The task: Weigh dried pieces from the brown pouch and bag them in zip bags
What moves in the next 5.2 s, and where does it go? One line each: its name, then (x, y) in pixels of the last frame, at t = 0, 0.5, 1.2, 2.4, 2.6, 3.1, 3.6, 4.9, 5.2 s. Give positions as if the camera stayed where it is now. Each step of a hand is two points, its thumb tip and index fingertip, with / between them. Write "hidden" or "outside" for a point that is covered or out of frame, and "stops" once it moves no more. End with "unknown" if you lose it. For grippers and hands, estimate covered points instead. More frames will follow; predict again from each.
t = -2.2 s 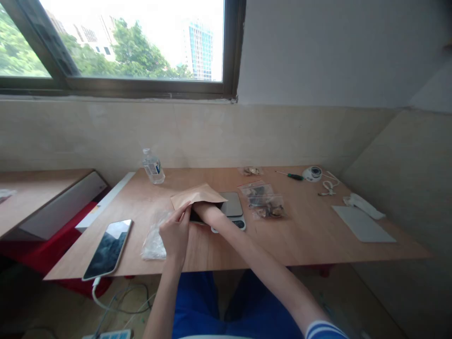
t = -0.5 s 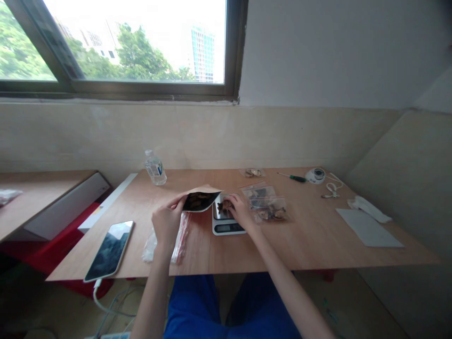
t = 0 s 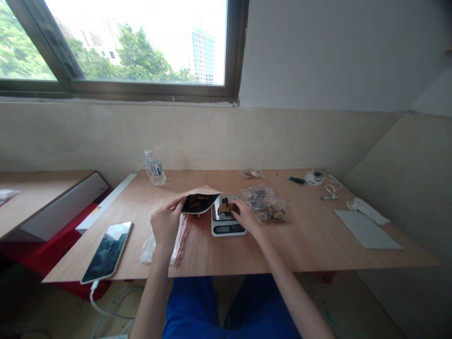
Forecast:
right hand: (234, 210)/(228, 204) (203, 220)/(199, 212) (209, 222)/(205, 219) (201, 232)/(202, 233) (195, 237)/(193, 230) (210, 226)/(209, 222) (223, 218)/(217, 212) (238, 203)/(235, 196) (241, 201)/(239, 194)

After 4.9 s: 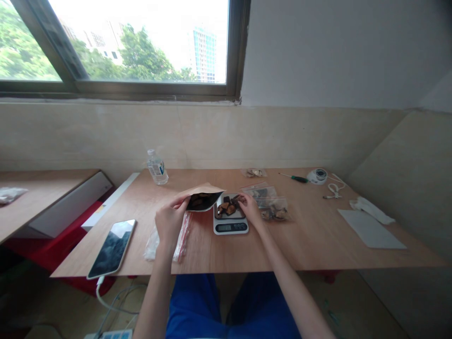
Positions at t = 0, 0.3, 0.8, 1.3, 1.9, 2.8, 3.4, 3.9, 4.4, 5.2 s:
brown paper pouch with red label: (203, 197) (203, 197) (204, 197) (204, 198) (203, 197) (201, 200) (200, 200) (200, 200) (199, 199) (193, 193)
left hand: (188, 198)/(188, 197) (188, 198)/(187, 197) (189, 198)/(188, 197) (188, 199)/(188, 197) (192, 201)/(191, 199) (187, 216)/(186, 210) (186, 212)/(186, 208) (189, 215)/(188, 210) (183, 207)/(182, 203) (178, 187)/(174, 187)
right hand: (240, 202)/(237, 195) (243, 199)/(241, 193) (238, 205)/(240, 205) (241, 210)/(240, 210) (217, 217)/(202, 216) unknown

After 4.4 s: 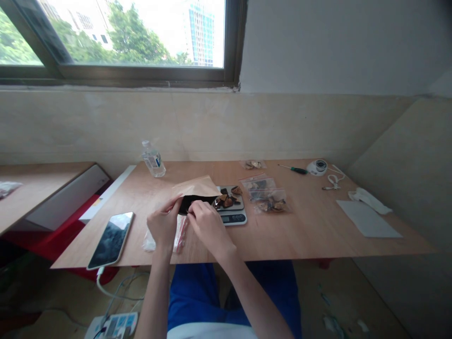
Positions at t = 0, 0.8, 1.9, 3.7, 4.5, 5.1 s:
left hand: (180, 199)/(179, 196) (174, 179)/(169, 180) (177, 183)/(174, 184) (176, 204)/(174, 201) (173, 197)/(173, 195) (173, 195)/(173, 194)
right hand: (191, 213)/(188, 213) (239, 208)/(235, 207) (255, 208)/(247, 208) (182, 202)/(173, 198) (191, 214)/(184, 206) (237, 210)/(228, 210)

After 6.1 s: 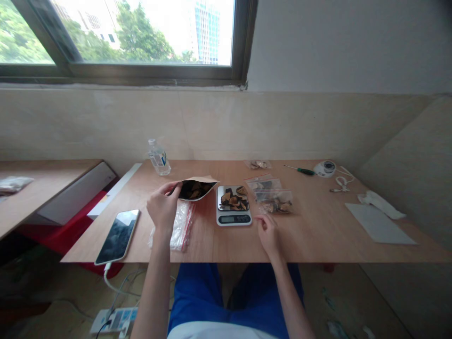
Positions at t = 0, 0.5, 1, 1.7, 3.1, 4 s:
brown paper pouch with red label: (196, 188) (192, 180) (191, 174) stops
clear zip bag: hidden hidden hidden (177, 218) (196, 207) (212, 217)
left hand: (180, 184)/(179, 183) (181, 178)/(166, 168) (181, 199)/(173, 191) (180, 216)/(179, 219) (194, 209)/(195, 214) (205, 210)/(207, 213)
right hand: (259, 220)/(254, 220) (256, 219)/(250, 213) (259, 219)/(253, 211) (263, 216)/(257, 212) (241, 207)/(239, 201) (242, 203)/(241, 199)

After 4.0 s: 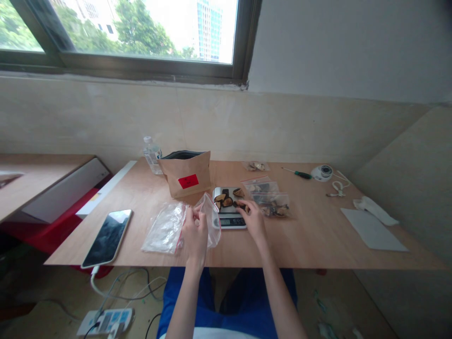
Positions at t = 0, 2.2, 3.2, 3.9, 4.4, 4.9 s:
bunch of dried brown pieces: (228, 200) (226, 198) (221, 198) (226, 200) (213, 202) (208, 212)
right hand: (239, 206)/(238, 202) (229, 202)/(228, 197) (214, 203)/(214, 193) (224, 203)/(219, 201) (215, 202)/(213, 197) (233, 189)/(228, 183)

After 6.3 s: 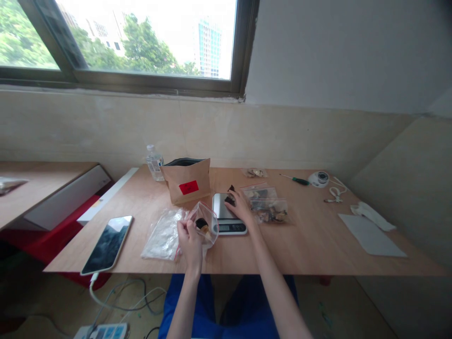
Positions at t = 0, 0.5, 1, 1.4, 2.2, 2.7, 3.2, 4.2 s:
clear zip bag: (203, 227) (205, 227) (206, 227) (206, 227) (221, 221) (228, 231) (228, 234) (231, 239)
bunch of dried brown pieces: (203, 226) (204, 226) (206, 225) (206, 226) (224, 227) (228, 236) (227, 238) (231, 242)
left hand: (189, 220)/(193, 223) (191, 220)/(195, 220) (193, 220)/(197, 223) (192, 220)/(195, 219) (204, 216)/(198, 211) (210, 219)/(214, 219) (205, 219)/(207, 220) (207, 223)/(205, 225)
right hand: (227, 203)/(228, 192) (237, 198)/(233, 195) (213, 210)/(208, 202) (215, 215)/(207, 209) (239, 218)/(235, 213) (247, 219)/(244, 221) (252, 218)/(246, 218) (257, 220)/(254, 222)

